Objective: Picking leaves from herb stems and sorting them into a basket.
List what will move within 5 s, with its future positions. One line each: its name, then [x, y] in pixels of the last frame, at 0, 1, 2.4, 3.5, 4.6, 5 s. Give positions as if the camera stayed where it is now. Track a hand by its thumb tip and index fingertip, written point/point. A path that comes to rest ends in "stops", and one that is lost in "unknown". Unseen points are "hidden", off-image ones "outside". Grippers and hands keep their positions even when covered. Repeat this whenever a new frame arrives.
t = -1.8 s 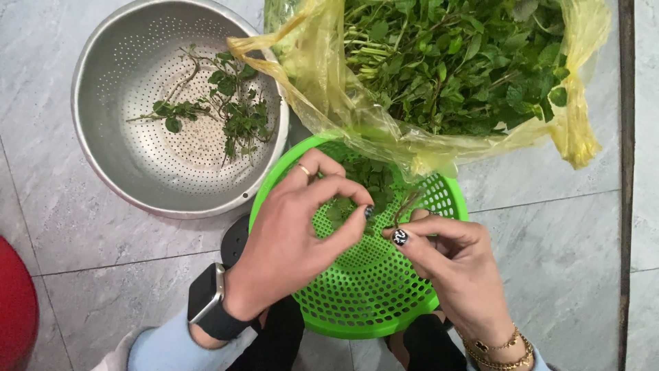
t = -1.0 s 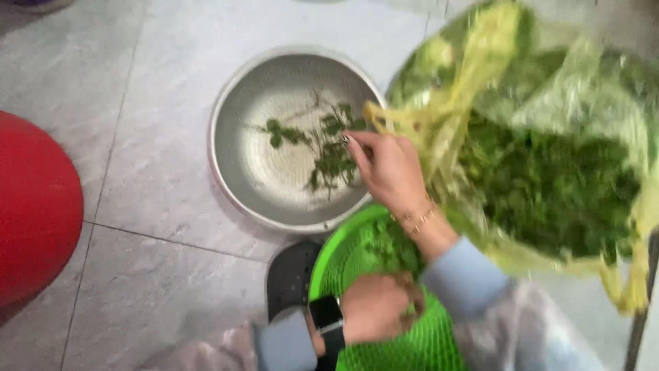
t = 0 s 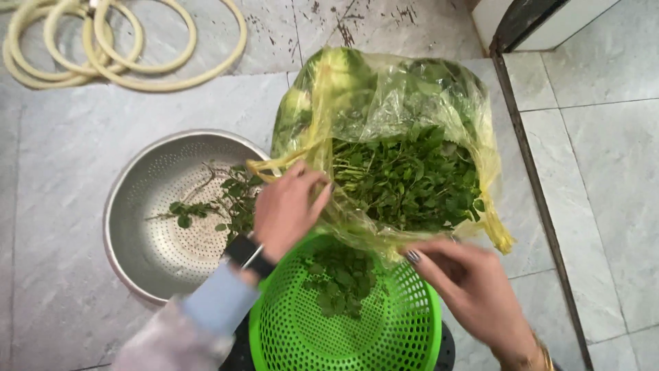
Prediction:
small green herb sprig: hidden [342, 186] [385, 288] [375, 299] [378, 305] [380, 306]
left hand: [326, 186]/[320, 182] [345, 185]/[340, 187] [378, 292]/[376, 276] [356, 296]/[359, 287] [364, 311]/[363, 302] [357, 298]/[358, 292]
right hand: [414, 265]/[402, 254] [403, 311]/[390, 298] [398, 329]/[397, 315] [401, 332]/[400, 318] [398, 342]/[396, 327] [400, 336]/[396, 325]

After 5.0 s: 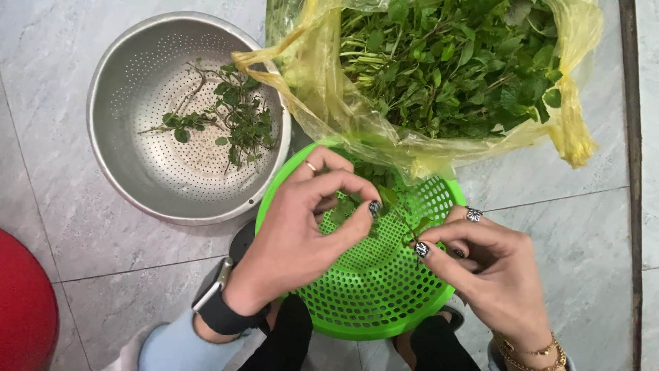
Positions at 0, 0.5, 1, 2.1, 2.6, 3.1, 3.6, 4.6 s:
small green herb sprig: [404, 221] [409, 231] [402, 230] [401, 239] [229, 204] [229, 188] stops
herb sprig with curved dark stem: hidden hidden hidden hidden hidden hidden [491, 74] [510, 77]
left hand: [369, 217]/[371, 210] [379, 221]/[382, 212] [376, 229]/[383, 214] [380, 243]/[390, 229] [361, 226]/[358, 208] [359, 226]/[362, 214] [357, 226]/[364, 210] [358, 222]/[368, 207]
right hand: [424, 256]/[420, 244] [425, 259]/[422, 253] [418, 257]/[414, 251] [410, 256]/[401, 246] [259, 198]/[253, 141] [444, 93]/[457, 92] [506, 84]/[509, 72] [539, 81]/[536, 74]

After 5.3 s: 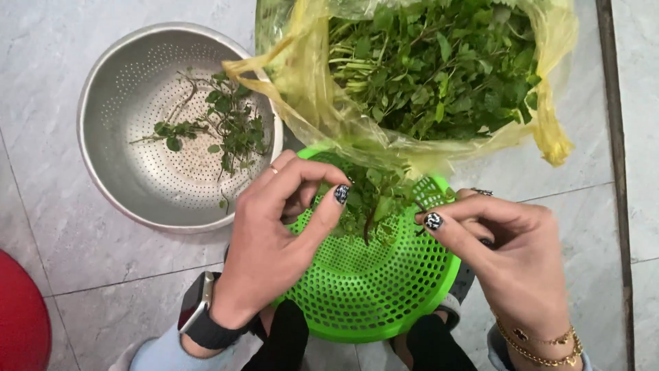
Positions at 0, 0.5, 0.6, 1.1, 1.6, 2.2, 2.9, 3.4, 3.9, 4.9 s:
herb sprig with curved dark stem: [385, 201] [390, 223] [390, 225] [389, 229] [384, 229] [382, 216] [378, 208] [380, 205] [380, 217] hidden
leafy herb sprig with slender stem: hidden hidden hidden hidden hidden hidden [329, 184] [289, 156] [301, 177] [360, 217]
left hand: [338, 203]/[341, 190] [372, 215]/[362, 197] [374, 215]/[363, 196] [349, 216]/[348, 209] [334, 208]/[332, 196] [345, 229]/[353, 214] [309, 199]/[316, 176] [269, 171]/[265, 146] [277, 184]/[280, 170] [338, 227]/[344, 213]
right hand: [431, 230]/[429, 222] [423, 245]/[422, 243] [420, 249]/[420, 246] [423, 252]/[425, 246] [429, 251]/[426, 246] [416, 240]/[411, 228] [417, 229]/[409, 224] [421, 229]/[414, 218] [415, 238]/[414, 222] [389, 241]/[386, 229]

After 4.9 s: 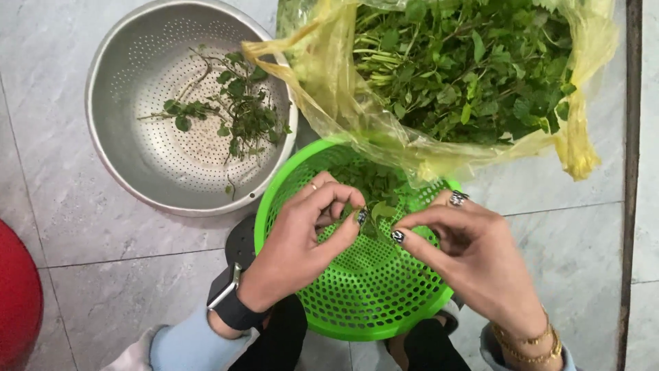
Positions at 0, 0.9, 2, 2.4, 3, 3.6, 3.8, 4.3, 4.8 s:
leafy herb sprig with slender stem: [375, 216] [386, 229] [402, 233] [425, 250] [427, 247] [411, 244] [412, 246] [403, 238] [411, 226]
left hand: [353, 225]/[361, 211] [356, 218]/[357, 200] [359, 224]/[364, 209] [366, 226]/[386, 236] [371, 244]/[371, 236] [384, 250]/[387, 242] [374, 243]/[381, 235] [371, 237]/[375, 231] [271, 153]/[246, 164]
right hand: [402, 243]/[400, 231] [416, 260]/[419, 250] [426, 260]/[430, 244] [442, 260]/[455, 246] [442, 258]/[456, 244] [435, 260]/[449, 246] [434, 261]/[446, 247] [432, 258]/[443, 242] [434, 249]/[442, 233]

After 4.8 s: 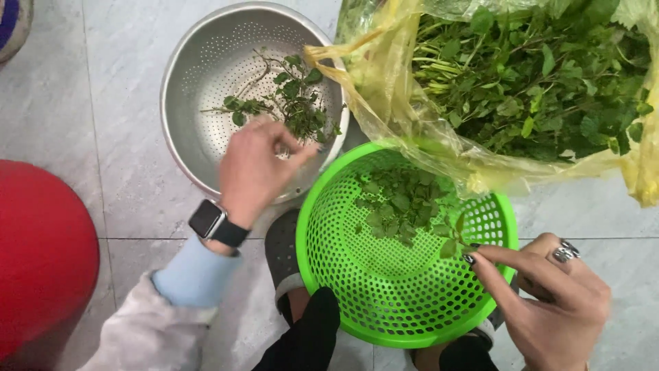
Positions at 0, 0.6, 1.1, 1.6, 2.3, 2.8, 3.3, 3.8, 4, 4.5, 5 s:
leafy herb sprig with slender stem: [452, 237] [441, 244] [435, 242] [443, 249] [439, 247] [446, 252] [436, 256] [438, 251] [447, 259] [445, 253] [448, 244]
left hand: [314, 148]/[289, 157] [422, 243]/[408, 225] [413, 234]/[411, 225] [424, 251]/[426, 240] [416, 239]/[432, 204] [428, 250]/[431, 239] [414, 240]/[421, 232] [411, 229]/[413, 218] [417, 242]/[430, 214] [428, 252]/[430, 246] [422, 242]/[422, 234]
right hand: [475, 264]/[486, 248] [460, 267]/[467, 254] [455, 275]/[460, 262] [455, 277]/[458, 269] [453, 279]/[452, 273] [449, 276]/[449, 276] [449, 280]/[447, 276] [451, 277]/[447, 272] [457, 278]/[455, 266] [452, 277]/[450, 269] [452, 272]/[451, 266]

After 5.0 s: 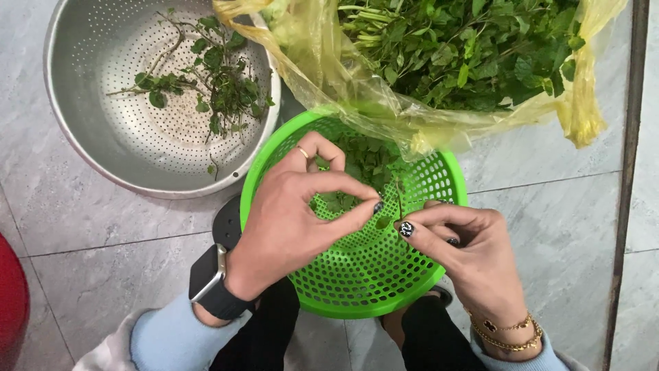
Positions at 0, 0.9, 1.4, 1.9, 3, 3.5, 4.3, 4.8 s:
left hand: [369, 210]/[367, 202] [368, 206]/[378, 189] [386, 236]/[385, 227] [376, 219]/[377, 210] [349, 204]/[360, 181] [352, 208]/[365, 192] [373, 212]/[380, 199] [360, 218]/[371, 206]
right hand: [406, 236]/[404, 230] [419, 228]/[414, 218] [414, 223]/[410, 214] [403, 230]/[399, 217] [446, 103]/[460, 94] [401, 81]/[396, 43] [276, 85]/[268, 35] [438, 6]/outside

